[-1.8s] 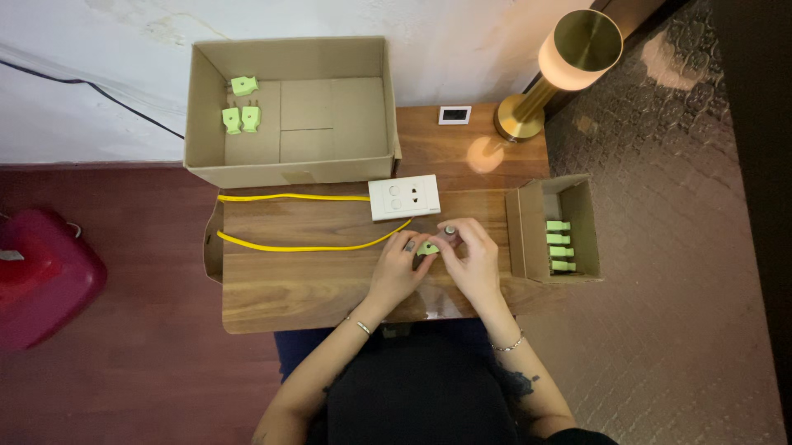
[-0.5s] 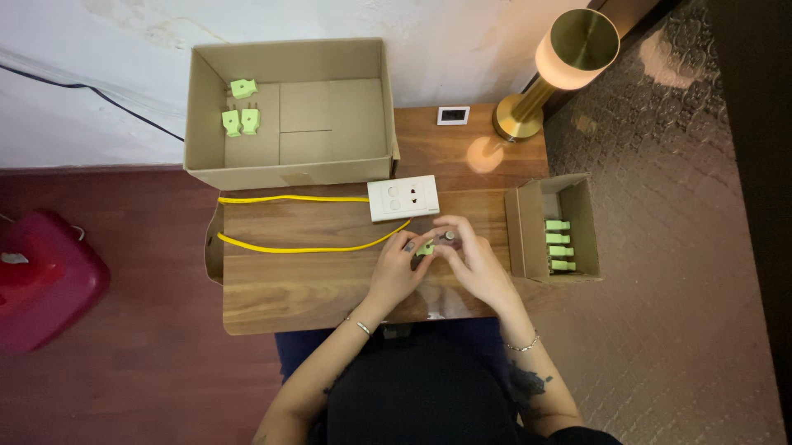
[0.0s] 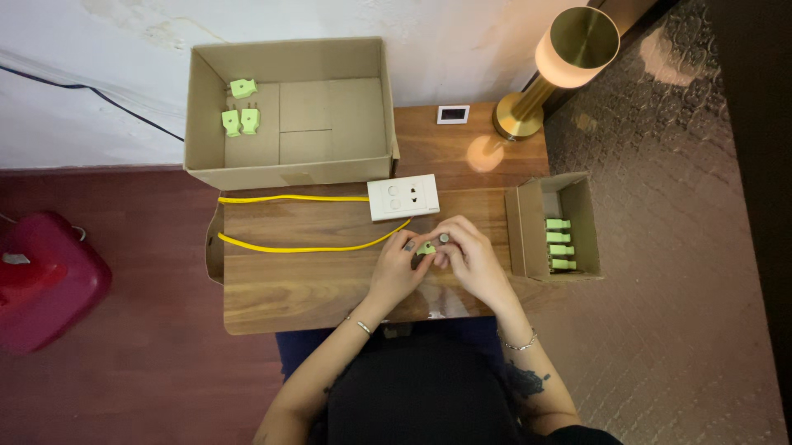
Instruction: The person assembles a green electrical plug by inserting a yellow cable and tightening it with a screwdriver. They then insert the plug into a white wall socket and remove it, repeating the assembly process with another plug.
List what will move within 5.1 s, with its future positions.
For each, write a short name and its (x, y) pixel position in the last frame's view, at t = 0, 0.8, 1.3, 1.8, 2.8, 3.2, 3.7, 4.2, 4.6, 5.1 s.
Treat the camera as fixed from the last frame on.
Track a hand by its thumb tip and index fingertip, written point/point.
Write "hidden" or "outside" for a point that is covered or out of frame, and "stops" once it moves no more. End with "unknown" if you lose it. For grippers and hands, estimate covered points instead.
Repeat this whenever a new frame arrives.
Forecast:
right hand: (444, 241)/(429, 239) (437, 247)/(435, 239) (427, 254)/(436, 239) (429, 254)/(430, 225) (423, 254)/(428, 232) (442, 240)/(427, 231) (427, 249)/(433, 236) (433, 246)/(429, 224) (424, 249)/(432, 238) (429, 247)/(427, 222)

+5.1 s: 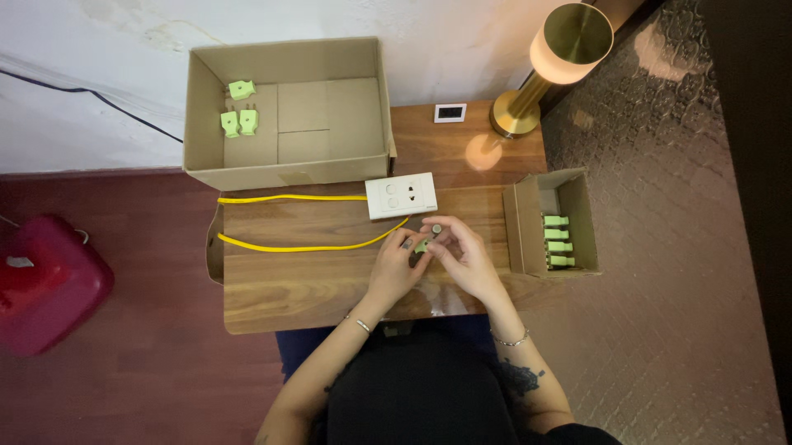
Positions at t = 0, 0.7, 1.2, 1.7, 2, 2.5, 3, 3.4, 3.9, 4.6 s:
clear-handled screwdriver: (434, 232) (433, 232) (435, 240) (432, 237) (434, 242) (434, 233) (437, 244) (437, 238) (439, 234) (472, 209)
right hand: (426, 244)/(424, 219) (434, 239)/(423, 222) (424, 246)/(429, 234) (422, 250)/(423, 223) (418, 249)/(424, 235) (429, 241)/(423, 220) (417, 252)/(424, 234) (427, 245)/(425, 233) (435, 238)/(429, 224) (472, 223)/(475, 224)

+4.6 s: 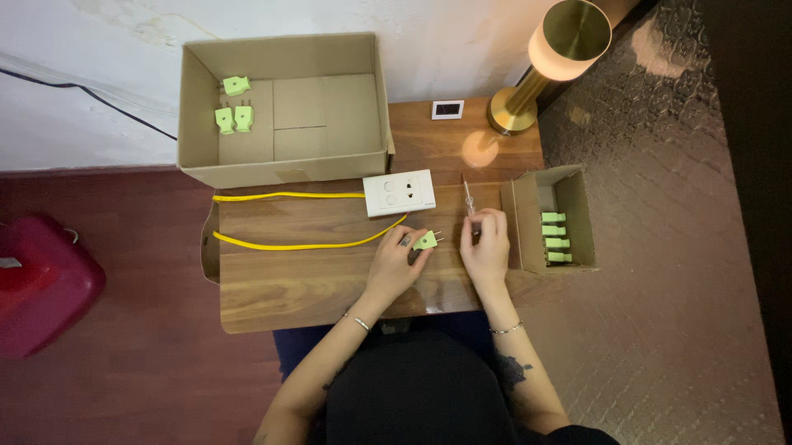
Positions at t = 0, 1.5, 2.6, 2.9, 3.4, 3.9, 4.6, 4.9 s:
left hand: (430, 250)/(426, 233) (426, 260)/(424, 237) stops
right hand: (470, 219)/(473, 220) (452, 236)/(443, 231) (429, 260)/(430, 241) (430, 259)/(430, 241) (439, 244)/(440, 226) (443, 237)/(442, 224) (441, 237)/(434, 231) (441, 237)/(434, 231)

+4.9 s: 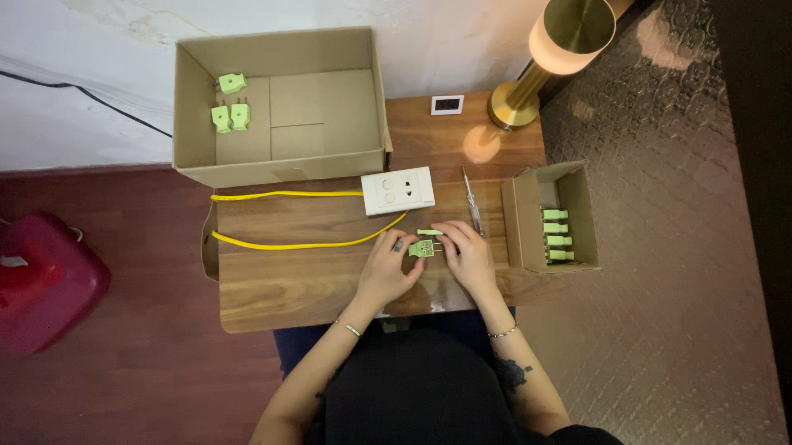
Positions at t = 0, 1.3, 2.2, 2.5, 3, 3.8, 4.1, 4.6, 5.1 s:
left hand: (420, 261)/(417, 243) (421, 260)/(418, 242) (422, 259)/(419, 242) (421, 259)/(419, 242) (421, 260)/(419, 242) (421, 261)/(419, 242) (422, 260)/(419, 242) (421, 261)/(420, 243) (399, 239)/(404, 227)
right hand: (440, 236)/(432, 229) (443, 241)/(439, 238) (442, 243)/(439, 244) (450, 239)/(447, 239) (450, 239)/(449, 237) (440, 255)/(440, 250) (444, 248)/(443, 245) (446, 245)/(446, 240) (435, 254)/(435, 239)

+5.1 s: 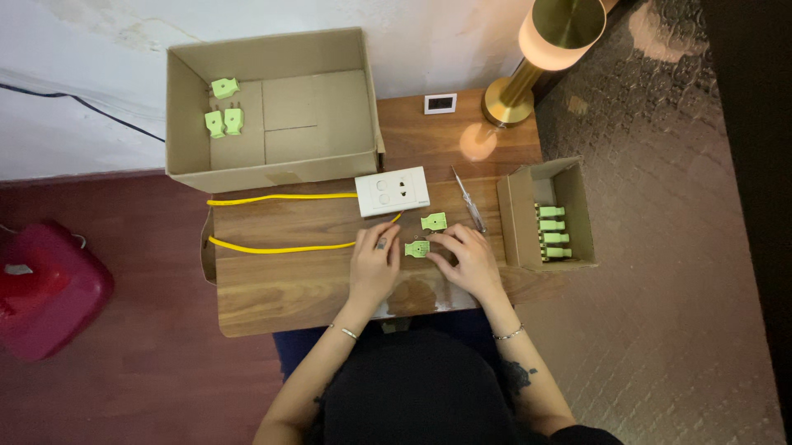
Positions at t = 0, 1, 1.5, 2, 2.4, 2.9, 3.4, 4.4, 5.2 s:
left hand: (393, 240)/(398, 228) (400, 256)/(404, 254) stops
right hand: (430, 254)/(430, 240) (426, 258)/(428, 240) (426, 257)/(428, 241) (426, 257)/(430, 240) (426, 257)/(428, 239) (440, 246)/(441, 242) (446, 241)/(445, 239) (441, 253)/(433, 254) (443, 240)/(440, 237)

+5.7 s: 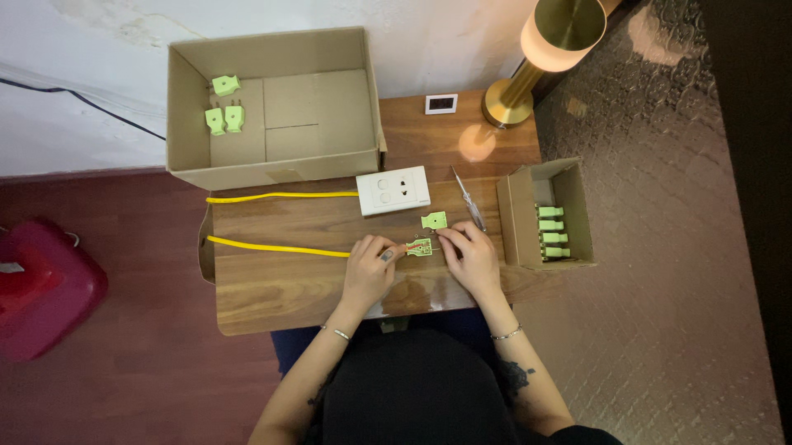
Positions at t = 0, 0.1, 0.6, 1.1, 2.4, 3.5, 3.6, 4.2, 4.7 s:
right hand: (442, 238)/(437, 235) (442, 238)/(438, 235) (438, 241)/(435, 238) (444, 237)/(441, 235) (438, 243)/(433, 242) (430, 252)/(429, 245) stops

